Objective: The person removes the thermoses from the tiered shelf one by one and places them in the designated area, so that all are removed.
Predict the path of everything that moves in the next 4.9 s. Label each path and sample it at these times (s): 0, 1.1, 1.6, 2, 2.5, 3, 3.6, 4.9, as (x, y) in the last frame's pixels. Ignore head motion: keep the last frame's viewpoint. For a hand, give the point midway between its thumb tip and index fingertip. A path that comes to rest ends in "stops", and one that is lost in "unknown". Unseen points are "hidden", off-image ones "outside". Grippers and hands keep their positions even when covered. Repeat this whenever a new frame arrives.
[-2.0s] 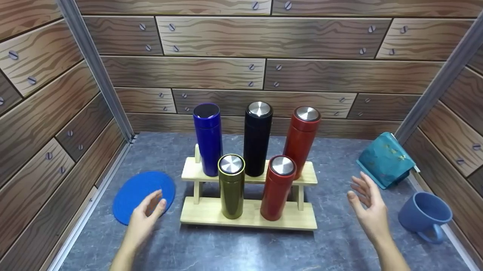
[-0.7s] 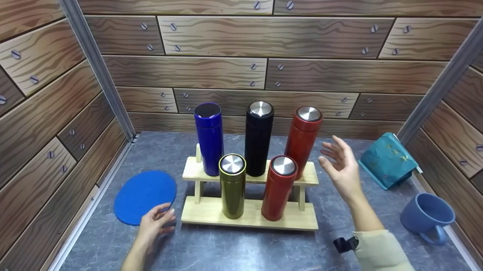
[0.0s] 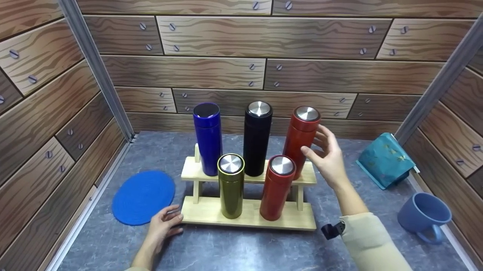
red thermos: (300, 140) (310, 142) (332, 143) (351, 145) (351, 156) (343, 164) (338, 169) (338, 175)
right hand: (314, 140) (319, 140) (343, 140) (360, 142) (360, 152) (354, 159) (347, 164) (346, 170)

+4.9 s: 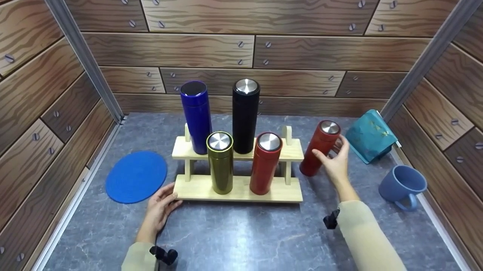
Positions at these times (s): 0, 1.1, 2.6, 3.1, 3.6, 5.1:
right hand: (331, 146) (348, 132) (301, 119) (288, 114) (271, 110) (258, 102)

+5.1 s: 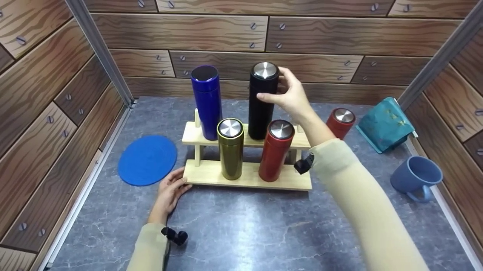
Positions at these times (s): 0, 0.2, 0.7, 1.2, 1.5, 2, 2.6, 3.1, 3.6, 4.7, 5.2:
black thermos: (262, 102) (268, 102) (284, 101) (304, 108) (313, 113) (323, 121) (337, 130) (350, 137) (352, 145) (355, 143) (352, 141)
right hand: (270, 88) (277, 89) (294, 90) (313, 96) (325, 101) (339, 110) (355, 120) (367, 128) (368, 137) (372, 134) (369, 132)

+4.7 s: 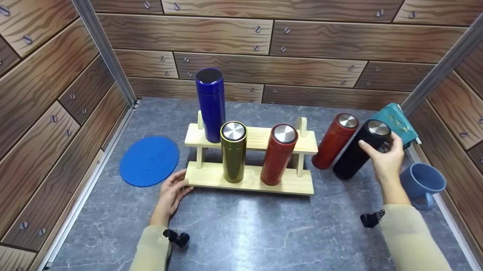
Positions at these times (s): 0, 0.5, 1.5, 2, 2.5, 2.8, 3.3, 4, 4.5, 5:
right hand: (375, 139) (372, 138) (379, 142) (387, 148) (384, 147) (378, 142) (358, 127) (321, 109) (289, 101) (263, 91)

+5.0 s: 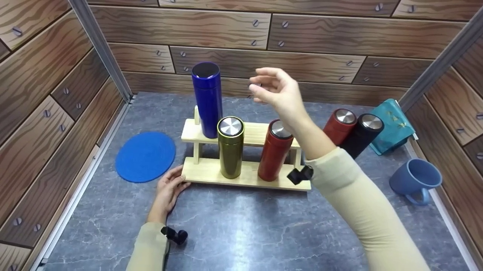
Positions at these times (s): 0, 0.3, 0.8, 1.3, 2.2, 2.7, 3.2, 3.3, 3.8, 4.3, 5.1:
blue thermos: (208, 100) (208, 100) (208, 100) (209, 100) (216, 97) (234, 92) (259, 95) (264, 96) (283, 98) (307, 105) (336, 127)
right hand: (260, 86) (246, 82) (229, 75) (219, 79) (221, 82) (240, 78) (268, 76) (272, 77) (294, 81) (319, 86) (353, 110)

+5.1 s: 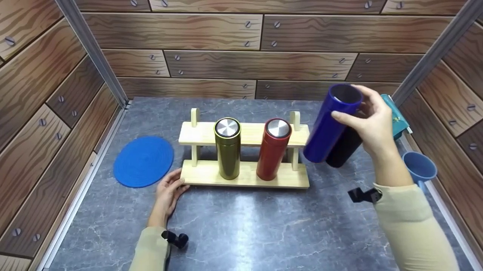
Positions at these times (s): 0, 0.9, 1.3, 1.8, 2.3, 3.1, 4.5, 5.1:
blue thermos: (331, 124) (358, 146) (370, 151) (379, 150) (376, 147) (372, 145) stops
right hand: (346, 106) (374, 132) (388, 137) (397, 136) (394, 134) (389, 133) (368, 157) (329, 159)

